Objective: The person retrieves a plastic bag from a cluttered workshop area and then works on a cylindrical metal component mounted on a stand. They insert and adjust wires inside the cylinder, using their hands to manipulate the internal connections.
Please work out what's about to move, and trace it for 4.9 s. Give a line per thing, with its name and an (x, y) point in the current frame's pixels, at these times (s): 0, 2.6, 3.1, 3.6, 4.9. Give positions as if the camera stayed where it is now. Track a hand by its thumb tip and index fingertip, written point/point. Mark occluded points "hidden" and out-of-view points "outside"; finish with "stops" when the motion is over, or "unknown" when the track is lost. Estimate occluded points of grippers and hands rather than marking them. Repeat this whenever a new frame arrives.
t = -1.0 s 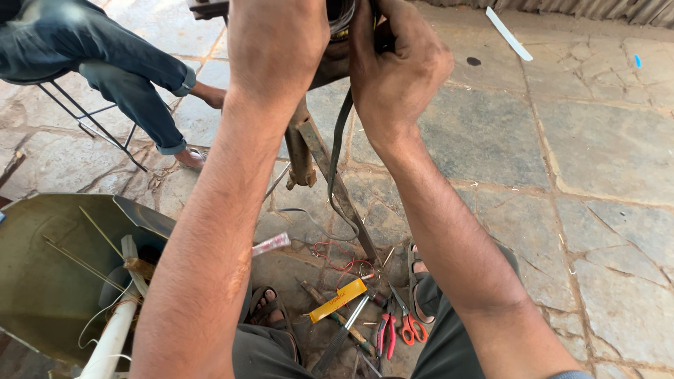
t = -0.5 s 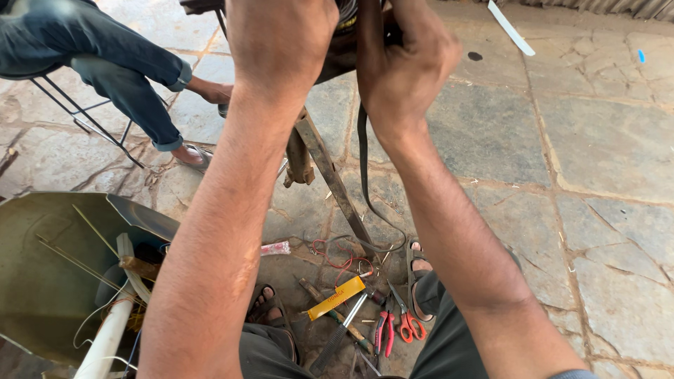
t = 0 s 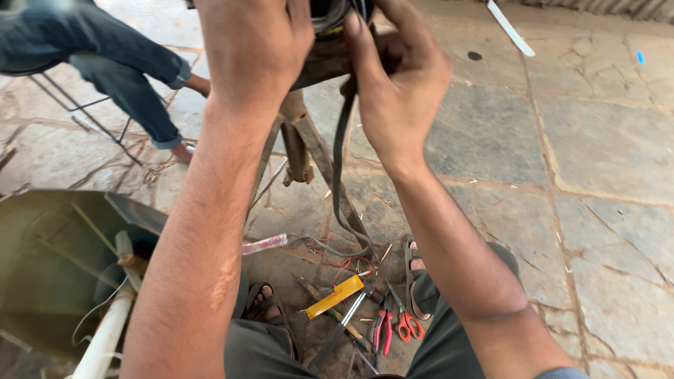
flat grey power cable with coloured leads: (338, 163) hidden (328, 125) stops

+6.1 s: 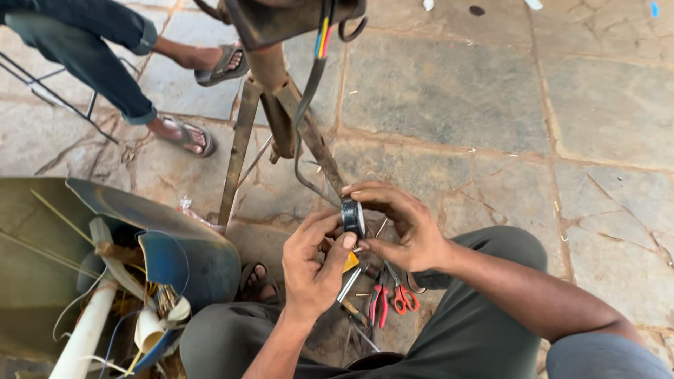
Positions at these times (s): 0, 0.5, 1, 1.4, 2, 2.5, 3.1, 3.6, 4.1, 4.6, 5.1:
black electrical tape roll: (353, 218) (348, 229) (352, 231) (362, 226) (424, 74) outside outside outside outside outside outside
flat grey power cable with coloured leads: (299, 116) (299, 116) (299, 116) (299, 116) outside (318, 212) (316, 238) (336, 285) (351, 266) (344, 289) outside
left hand: (351, 235)/(345, 218) (357, 244)/(348, 232) (354, 246)/(347, 235) (365, 243)/(357, 231) (351, 35)/(336, 27) outside outside (347, 7)/(344, 23) outside/(331, 9) outside outside
right hand: (365, 243)/(353, 194) (367, 235)/(362, 222) (370, 221)/(364, 208) (375, 207)/(368, 197) (438, 88)/(423, 35) outside outside outside outside outside outside

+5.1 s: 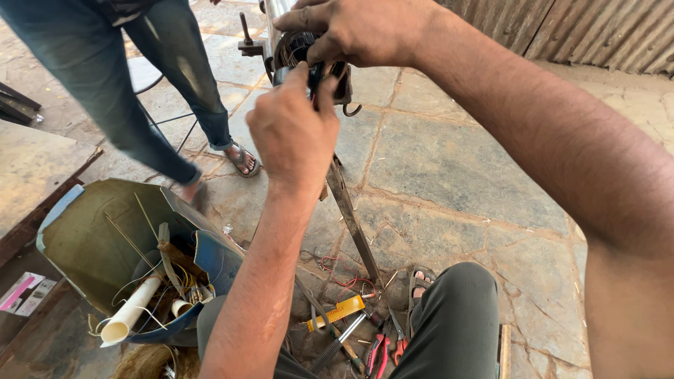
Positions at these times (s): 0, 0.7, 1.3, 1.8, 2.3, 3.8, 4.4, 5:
black electrical tape roll: (286, 77) (337, 105) (342, 90) (275, 73) (295, 80) (328, 101) (307, 65) (294, 66)
flat grey power cable with coloured leads: (316, 84) (298, 220) (290, 256) (319, 234) (312, 235) (297, 236) stops
left hand: (323, 76)/(306, 75) (320, 85)/(323, 77) (319, 94)/(321, 82) (328, 92)/(322, 102) (326, 84)/(325, 96) (324, 85)/(324, 96) (325, 90)/(328, 102) (325, 80)/(325, 93)
right hand: (335, 54)/(319, 65) (340, 78)/(344, 72) (352, 96)/(354, 91) (300, 72)/(327, 84) (320, 56)/(308, 80) (328, 79)/(336, 94) (332, 79)/(337, 75) (300, 49)/(315, 76)

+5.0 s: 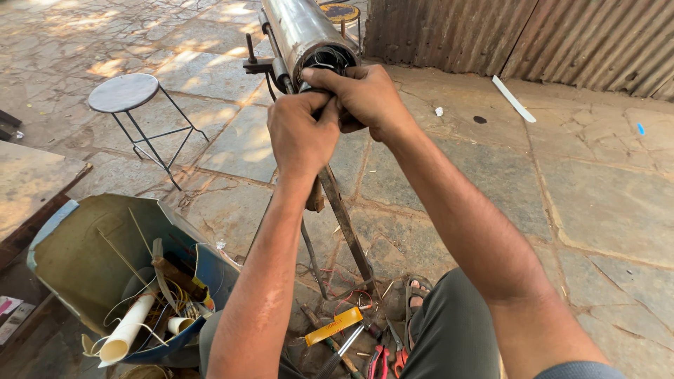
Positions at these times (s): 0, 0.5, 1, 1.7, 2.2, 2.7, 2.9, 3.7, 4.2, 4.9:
black electrical tape roll: (312, 87) (353, 115) (356, 117) (418, 167) (379, 58) (346, 40) (341, 36) hidden hidden hidden
flat grey power cable with coloured leads: (307, 244) (292, 220) (295, 222) (304, 222) (311, 221) (299, 179) (299, 179) (331, 218) (365, 194) (339, 174)
left hand: (335, 99)/(335, 111) (333, 100)/(332, 109) (344, 96)/(335, 122) (334, 85)/(326, 94) (335, 101)/(335, 114) (321, 85)/(303, 40) (317, 73)/(310, 28) (308, 67)/(309, 32) (303, 54)/(308, 35) (286, 71)/(289, 85)
right hand: (313, 72)/(324, 95) (332, 87)/(342, 107) (345, 89)/(341, 105) (386, 116)/(380, 144) (365, 69)/(366, 49) (331, 41)/(347, 10) (360, 92)/(371, 85) (344, 127)/(348, 85) (348, 81)/(349, 65) (337, 72)/(351, 102)

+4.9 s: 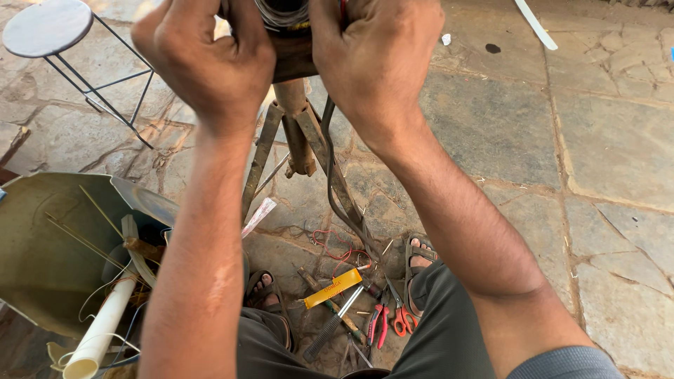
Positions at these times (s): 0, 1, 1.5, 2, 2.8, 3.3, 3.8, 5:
flat grey power cable with coloured leads: (330, 163) hidden hidden (362, 35) (320, 26) (297, 23) hidden (319, 53)
left hand: outside/(237, 8) outside/(256, 13) (305, 38)/(295, 33) (350, 74)/(356, 37) (313, 40)/(310, 25) (300, 34)/(297, 23) (310, 42)/(305, 25) (312, 77)/(310, 67)

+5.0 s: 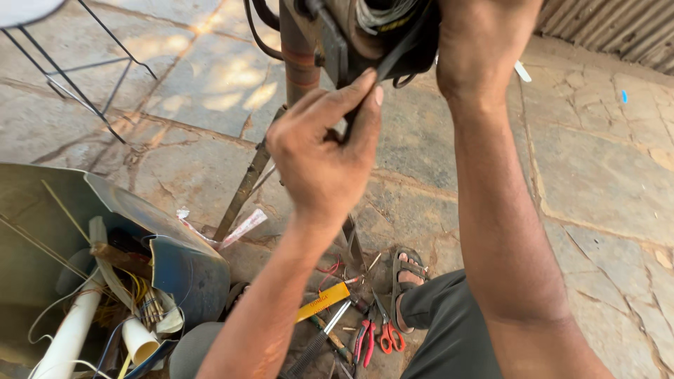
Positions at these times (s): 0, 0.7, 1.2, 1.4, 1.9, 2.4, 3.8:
flat grey power cable with coloured leads: (395, 58) (274, 226) (312, 231) (306, 214) (300, 217) (284, 150) (237, 190)
left hand: (384, 83)/(378, 72) (358, 38)/outside (360, 41)/(354, 22) (359, 39)/(345, 24) (333, 36)/(323, 27) (348, 13)/outside (316, 53)/(305, 65)
right hand: outside (396, 14)/outside outside outside (401, 10)/outside (391, 7)/outside (384, 13)/outside

